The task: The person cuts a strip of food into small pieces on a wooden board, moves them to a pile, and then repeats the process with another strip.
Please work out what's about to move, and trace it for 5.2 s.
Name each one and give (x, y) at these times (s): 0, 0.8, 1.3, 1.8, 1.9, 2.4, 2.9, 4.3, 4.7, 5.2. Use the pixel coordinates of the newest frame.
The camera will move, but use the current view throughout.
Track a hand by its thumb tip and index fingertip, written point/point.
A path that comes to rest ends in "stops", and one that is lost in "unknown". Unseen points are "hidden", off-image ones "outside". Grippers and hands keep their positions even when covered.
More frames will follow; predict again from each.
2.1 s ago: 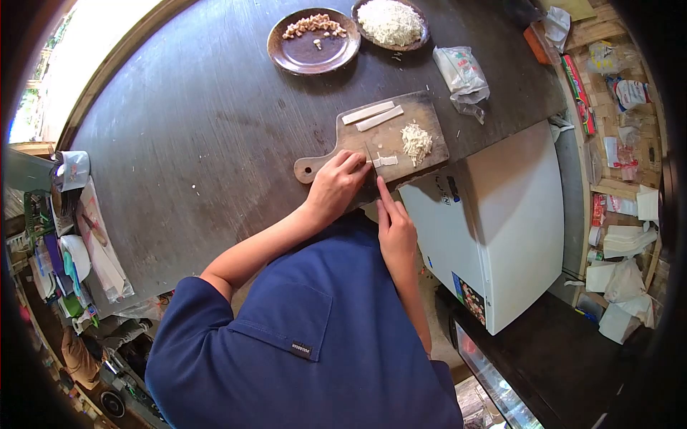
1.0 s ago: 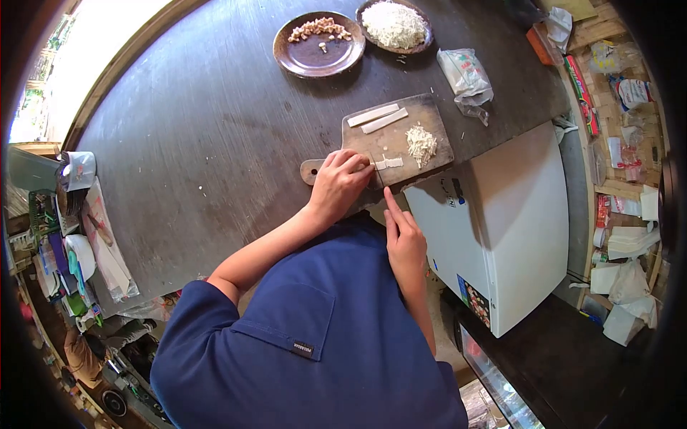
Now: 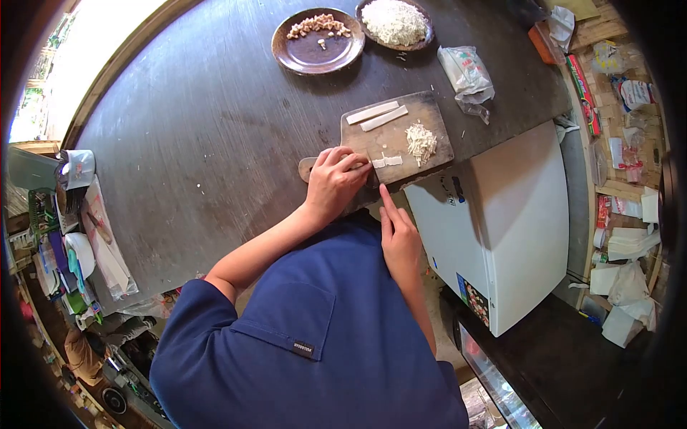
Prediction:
left hand: (364, 175)/(369, 166) (362, 176)/(366, 166) (363, 175)/(366, 167) (363, 174)/(364, 167) (362, 173)/(365, 166) (362, 173)/(364, 167) (362, 175)/(365, 168) (361, 173)/(363, 165) (361, 173)/(362, 165) (358, 145)/(356, 138)

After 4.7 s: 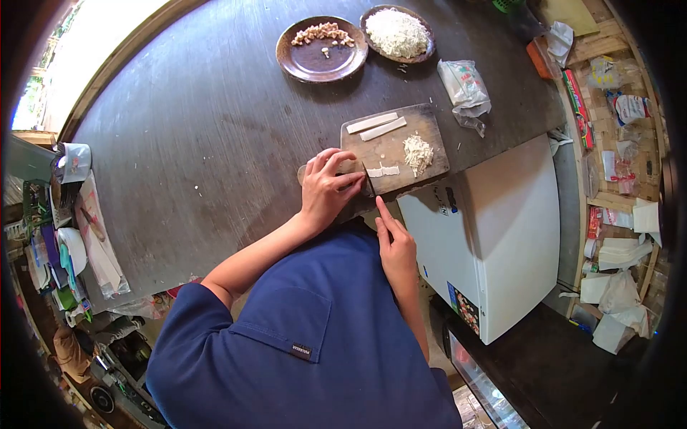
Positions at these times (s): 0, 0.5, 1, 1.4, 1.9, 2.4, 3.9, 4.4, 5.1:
kitchen knife with dark blade: (374, 191) (379, 198) (414, 179) (413, 181) (411, 183) (401, 186) (409, 193) (401, 192) (399, 191)
pale food strip: (382, 172) (384, 171) (414, 162) (414, 162) (414, 162) (414, 162) hidden hidden hidden
pale food strip: (383, 129) (383, 129) (383, 129) (387, 126) (386, 125) (389, 128) (380, 172) stops
left hand: (359, 182)/(360, 174) (357, 154)/(355, 147) (365, 144)/(366, 133) (378, 136)/(374, 132) (378, 135)/(369, 133) (392, 134)/(392, 126) (381, 187)/(391, 174) (380, 188)/(396, 172) (375, 194)/(397, 172)
right hand: (376, 220)/(379, 196) (385, 226)/(387, 203) (415, 209)/(419, 187) unknown

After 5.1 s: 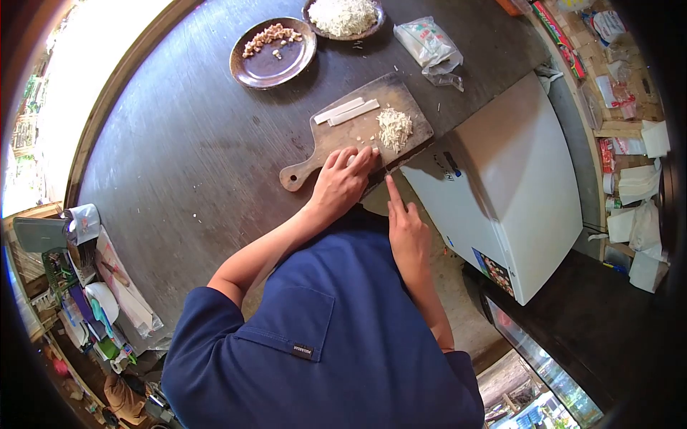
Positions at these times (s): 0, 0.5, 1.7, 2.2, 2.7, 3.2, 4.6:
right hand: (388, 205)/(389, 175) (386, 203)/(386, 174) (386, 197)/(386, 167) (387, 198)/(387, 167) (389, 202)/(387, 173) (390, 205)/(387, 177) (381, 193)/(381, 163)

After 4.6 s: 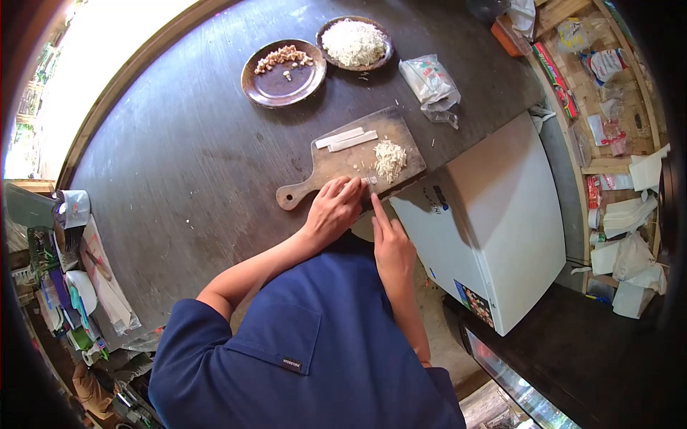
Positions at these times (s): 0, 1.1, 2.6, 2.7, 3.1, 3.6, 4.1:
right hand: (372, 220)/(375, 191) (371, 233)/(375, 206) (369, 232)/(372, 205) (366, 223)/(369, 196) (368, 227)/(370, 199) (365, 221)/(368, 194) (365, 221)/(367, 193)

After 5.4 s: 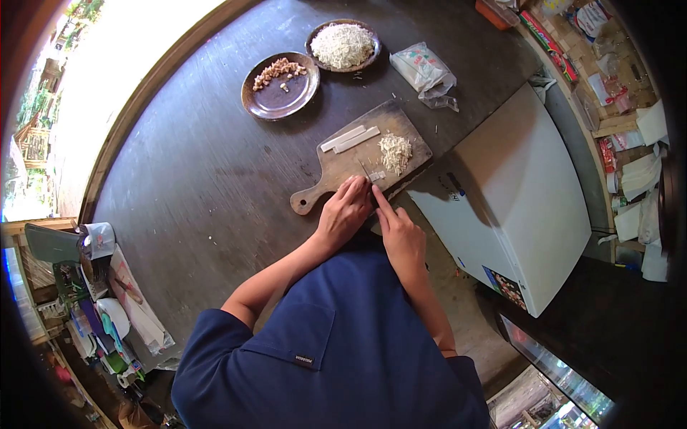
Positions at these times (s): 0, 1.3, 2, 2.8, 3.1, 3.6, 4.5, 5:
kitchen knife with dark blade: (371, 181) (369, 182) (372, 187) (377, 191) (389, 177) (392, 181) (386, 199) (387, 198)
left hand: (366, 197)/(368, 182) (367, 198)/(368, 185) (367, 198)/(367, 184) (361, 199)/(364, 183) (355, 197)/(365, 182) (353, 196)/(361, 180) (358, 202)/(372, 179) (356, 203)/(370, 179)
right hand: (379, 214)/(375, 187) (375, 215)/(373, 188) (377, 222)/(376, 194) (386, 221)/(381, 195) (398, 205)/(394, 180) (399, 208)/(397, 185) (391, 230)/(389, 205) (393, 228)/(390, 204)

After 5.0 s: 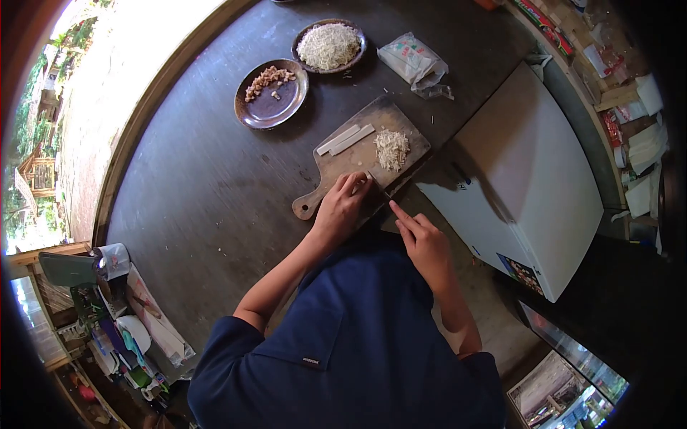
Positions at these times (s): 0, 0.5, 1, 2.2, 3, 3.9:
kitchen knife with dark blade: (386, 196) (374, 179) (374, 181) (376, 188) (374, 186) (372, 183)
left hand: (357, 203)/(369, 178) (359, 203)/(368, 178) (359, 202)/(368, 179) (357, 202)/(367, 180) (367, 215)/(365, 183) (366, 213)/(365, 184)
right hand: (396, 225)/(390, 202) (386, 211)/(378, 185) (385, 212)/(378, 185) (386, 221)/(381, 194) (383, 220)/(378, 194) (381, 216)/(377, 191)

